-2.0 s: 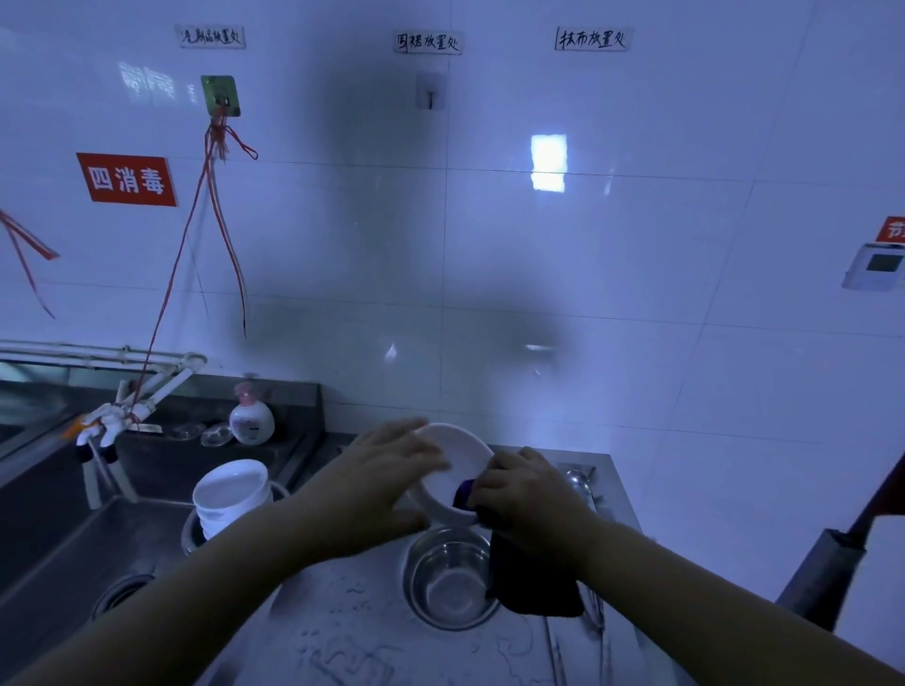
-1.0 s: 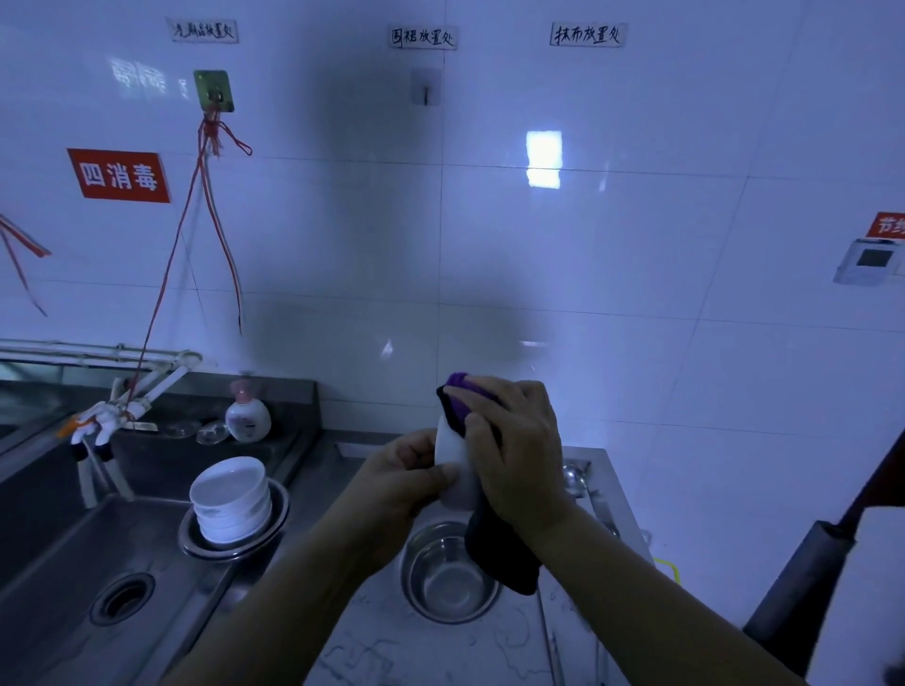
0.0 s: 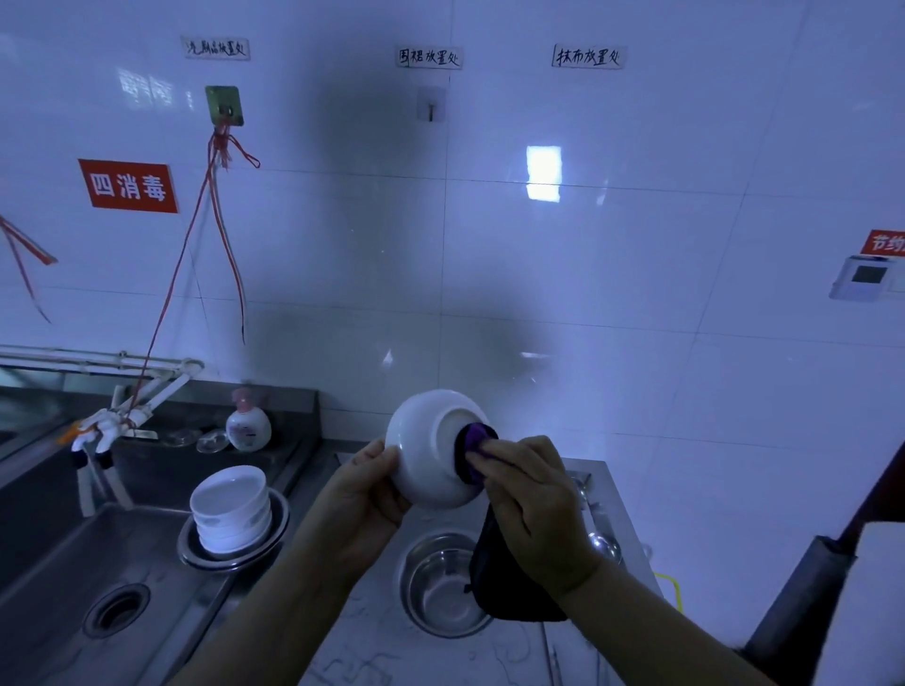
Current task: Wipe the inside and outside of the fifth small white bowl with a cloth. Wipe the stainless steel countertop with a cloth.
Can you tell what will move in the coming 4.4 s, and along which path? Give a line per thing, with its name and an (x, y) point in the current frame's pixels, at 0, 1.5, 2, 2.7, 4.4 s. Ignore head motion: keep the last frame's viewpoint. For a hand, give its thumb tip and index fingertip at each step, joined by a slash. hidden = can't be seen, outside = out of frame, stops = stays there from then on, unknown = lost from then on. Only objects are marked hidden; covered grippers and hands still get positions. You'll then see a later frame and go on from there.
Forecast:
small white bowl: (438, 448) (454, 422) (459, 449) (419, 477) (224, 481)
purple cloth with black trim: (506, 559) (470, 523) (519, 525) (477, 540) (322, 577)
left hand: (401, 451)/(428, 430) (418, 426)/(450, 414) (418, 442)/(442, 431) (401, 472)/(414, 456) (196, 520)/(203, 507)
right hand: (487, 467)/(474, 444) (508, 428)/(500, 388) (516, 398)/(485, 382) (458, 428)/(438, 428) (339, 506)/(336, 500)

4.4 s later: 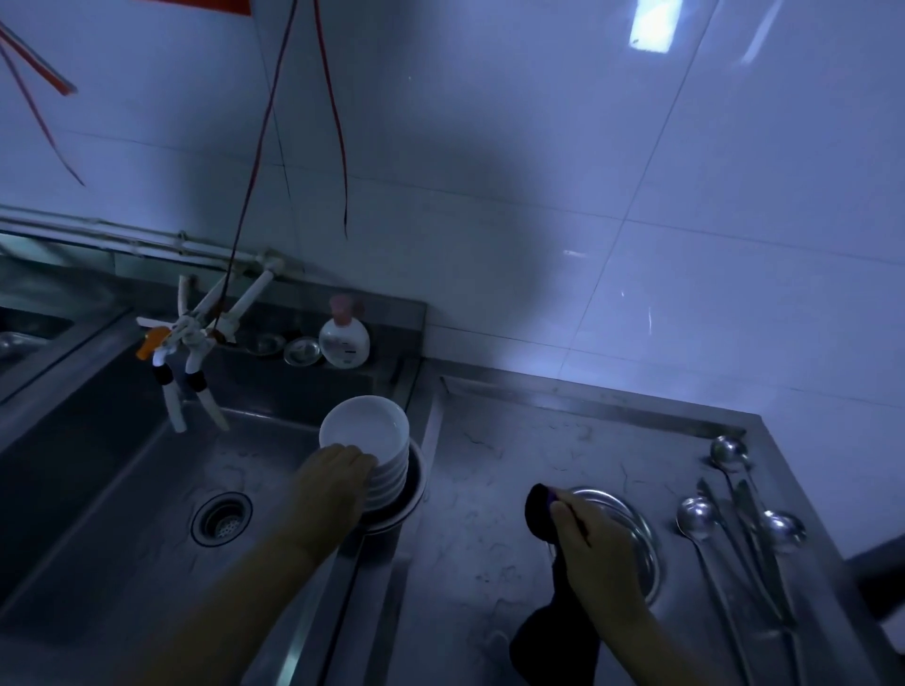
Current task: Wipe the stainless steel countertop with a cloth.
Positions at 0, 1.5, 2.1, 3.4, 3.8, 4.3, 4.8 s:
purple cloth with black trim: (554, 608) (706, 649) (629, 558) (639, 593) (635, 618) (614, 588) (575, 536)
left hand: (354, 496)/(363, 482) (694, 630)/(678, 590) (564, 555)/(573, 534) (595, 515)/(624, 504) (636, 541)/(654, 524) (623, 528)/(647, 525) (514, 482)/(533, 469)
right hand: (555, 507)/(545, 495) (731, 527)/(705, 525) (670, 530)/(669, 519) (672, 517)/(654, 502) (678, 505)/(653, 495) (641, 550)/(632, 533) (666, 499)/(684, 499)

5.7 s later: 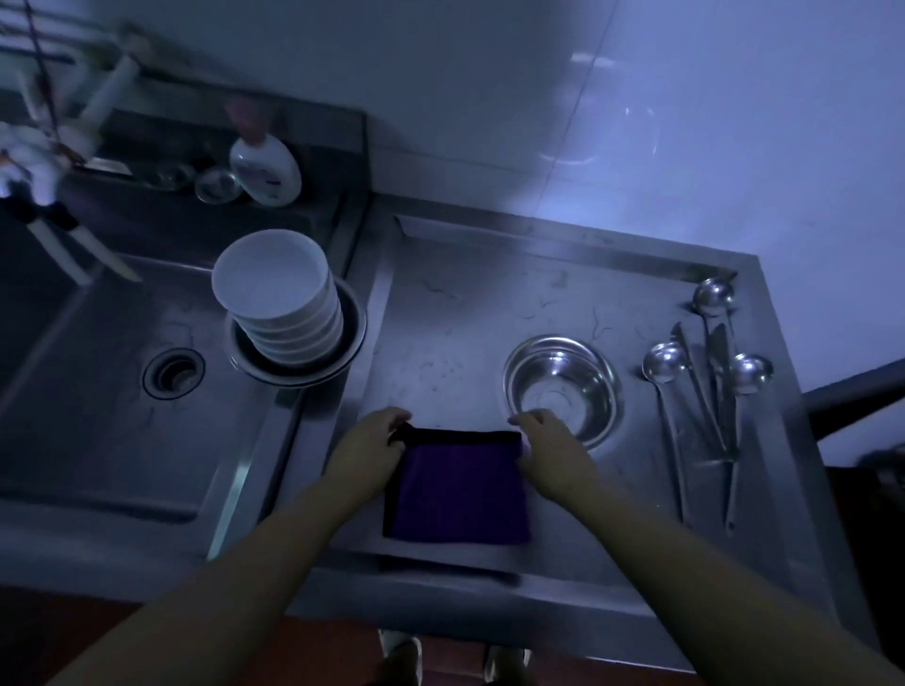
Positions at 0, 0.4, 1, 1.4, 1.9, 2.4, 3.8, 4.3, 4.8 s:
purple cloth with black trim: (457, 487) (431, 476) (382, 418) (406, 323) (361, 438) (359, 431) (466, 250) (484, 299) (488, 478)
left hand: (396, 443)/(411, 419) (322, 506)/(340, 482) (310, 481)/(323, 459) (315, 493)/(326, 468) (245, 532)/(260, 502) (312, 461)/(322, 436) (404, 385)/(409, 364) (399, 407)/(401, 383) (407, 477)/(408, 432)
right hand: (521, 459)/(510, 424) (422, 520)/(400, 485) (357, 457)/(338, 421) (371, 348)/(365, 312) (331, 477)/(323, 430) (336, 482)/(310, 459) (449, 267)/(441, 244) (454, 313)/(455, 283) (469, 521)/(452, 480)

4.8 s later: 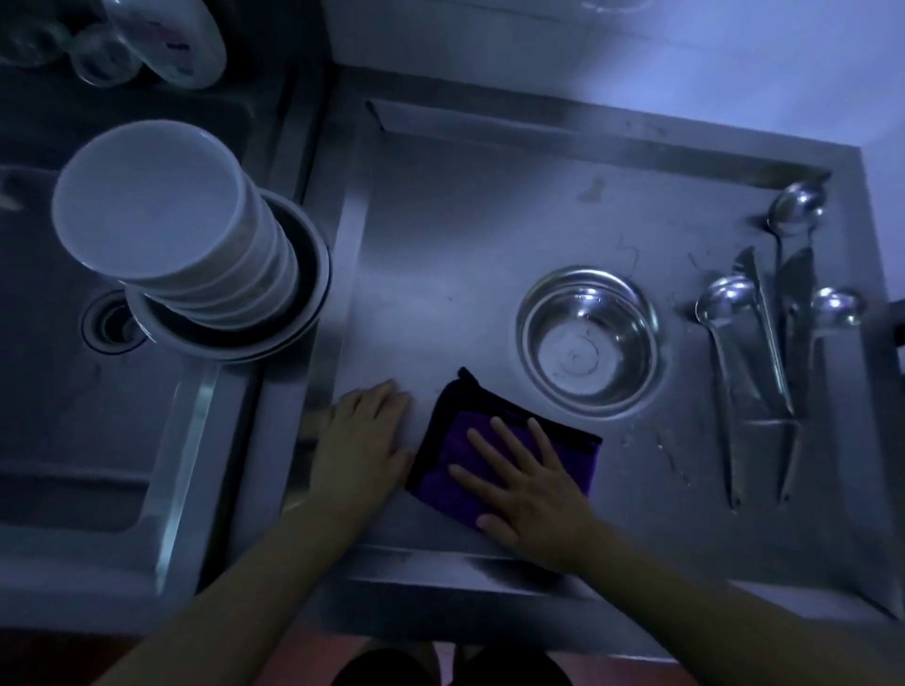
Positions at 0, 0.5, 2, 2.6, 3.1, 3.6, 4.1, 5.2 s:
small white bowl: (151, 202) (151, 202) (151, 202) (151, 202) (151, 202) (159, 203) (210, 182) (427, 77)
purple cloth with black trim: (501, 460) (467, 421) (469, 219) (642, 207) stops
stack of white bowls in steel basins: (226, 276) (226, 276) (226, 276) (226, 276) (226, 276) (239, 293) (271, 279) (428, 174)
left hand: (400, 463)/(399, 406) (353, 449)/(354, 404) (439, 353)/(430, 299) (475, 363)/(471, 312) (222, 389)/(216, 371) (161, 310)/(149, 289) (184, 278)/(193, 281) (364, 139)/(356, 142)
right hand: (477, 511)/(457, 461) (412, 452)/(422, 398) (422, 243)/(415, 202) (594, 205)/(612, 169) (407, 232)/(394, 222) (294, 227)/(302, 235) (334, 223)/(336, 230) (484, 160)/(482, 170)

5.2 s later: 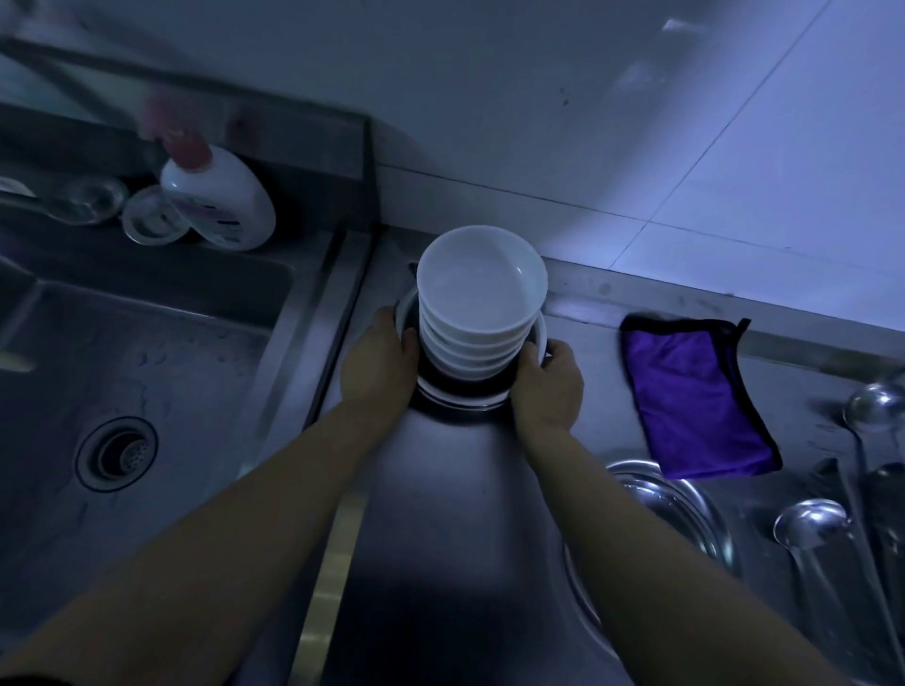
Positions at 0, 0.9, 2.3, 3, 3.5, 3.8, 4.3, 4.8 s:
purple cloth with black trim: (694, 397) (692, 395) outside (733, 658) (646, 573) (683, 596) (651, 562) (695, 517)
stack of white bowls in steel basins: (470, 354) (462, 333) stops
left hand: (406, 324)/(396, 321) (419, 405)/(411, 372) (554, 625)/(587, 605) (565, 625)/(572, 588) (574, 633)/(573, 596) (586, 628)/(578, 593) (599, 635)/(581, 607) (581, 656)/(591, 611)
right hand: (532, 346)/(529, 355) (658, 394)/(691, 364) outside (692, 646)/(711, 617) (598, 558)/(602, 521) (643, 601)/(629, 592) (614, 565)/(604, 532) (666, 526)/(651, 517)

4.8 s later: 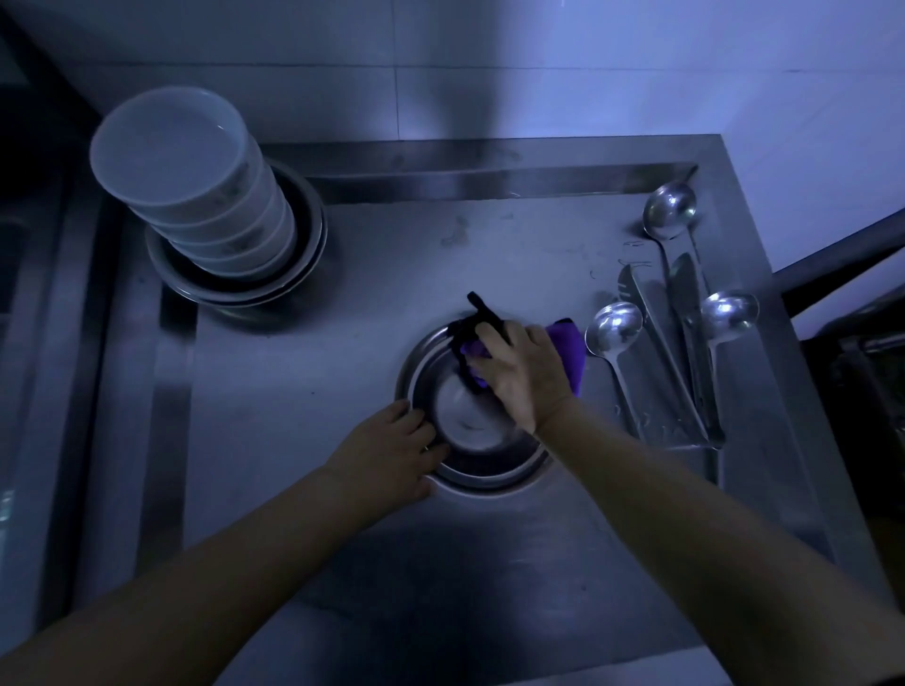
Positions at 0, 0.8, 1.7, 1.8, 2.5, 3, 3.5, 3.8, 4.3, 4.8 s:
purple cloth with black trim: (522, 354) (470, 491) (538, 376) (553, 403) (607, 529) (397, 589) (330, 614) (320, 377) (234, 561) (464, 658)
left hand: (423, 501)/(432, 462) (409, 474)/(395, 378) (402, 518)/(418, 470) (405, 519)/(419, 473) (411, 507)/(433, 453) (238, 480)/(238, 409) (158, 542)/(151, 465) (135, 557)/(126, 486) (103, 550)/(92, 486) (372, 569)/(354, 508)
right hand: (493, 368)/(480, 366) (447, 484)/(437, 461) (534, 367)/(520, 345) (552, 406)/(545, 387) (587, 536)/(597, 482) (388, 614)/(375, 557) outside/(276, 610) (285, 412)/(290, 358) (178, 633)/(171, 558) outside/(423, 666)

